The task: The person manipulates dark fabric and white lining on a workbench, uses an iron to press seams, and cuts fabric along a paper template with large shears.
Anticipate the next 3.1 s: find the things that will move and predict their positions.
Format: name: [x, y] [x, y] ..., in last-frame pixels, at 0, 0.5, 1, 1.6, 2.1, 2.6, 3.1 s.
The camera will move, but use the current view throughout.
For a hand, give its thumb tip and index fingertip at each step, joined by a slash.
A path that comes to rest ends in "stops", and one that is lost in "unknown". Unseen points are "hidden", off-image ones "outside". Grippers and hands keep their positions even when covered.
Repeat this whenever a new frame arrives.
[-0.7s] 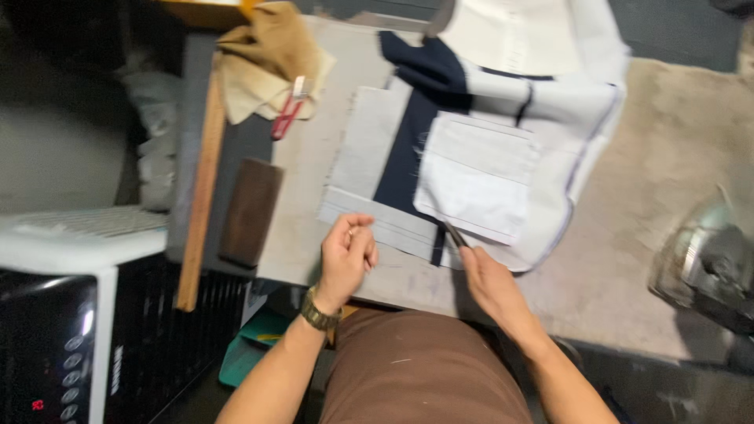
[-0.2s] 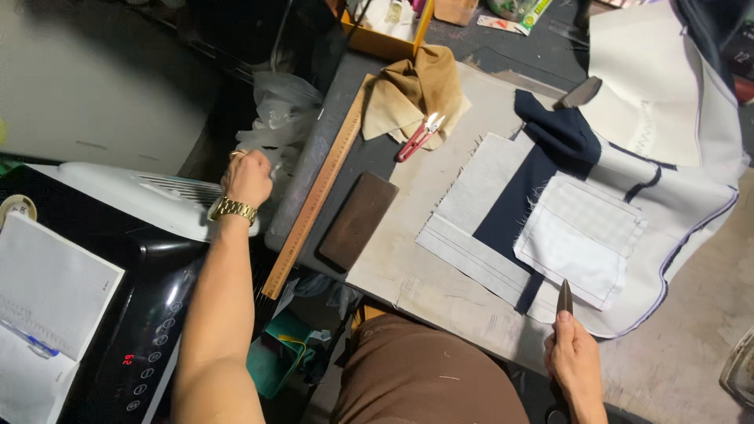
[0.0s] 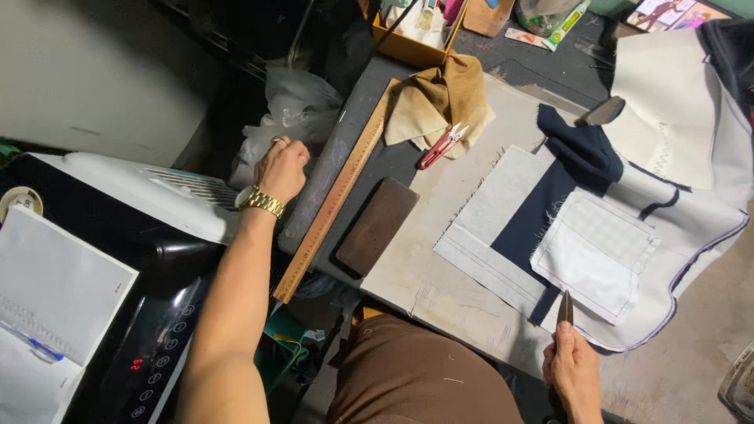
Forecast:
large black tailor's shears: [564, 337] [597, 367] outside outside outside stops
navy garment panel with white lining and pocket: [613, 218] [613, 218] [613, 218] [613, 218] [608, 226] [619, 239] [611, 229]
left hand: [297, 159]/[303, 163] [305, 161]/[309, 165] [319, 165]/[321, 167] [368, 213]/[371, 206] [483, 254]/[465, 222] [477, 267]/[486, 258] [524, 276]/[529, 261]
right hand: [565, 322]/[561, 354] [619, 325]/[603, 351] outside outside [636, 326]/[648, 324] [630, 342]/[635, 333] [633, 336]/[651, 341]

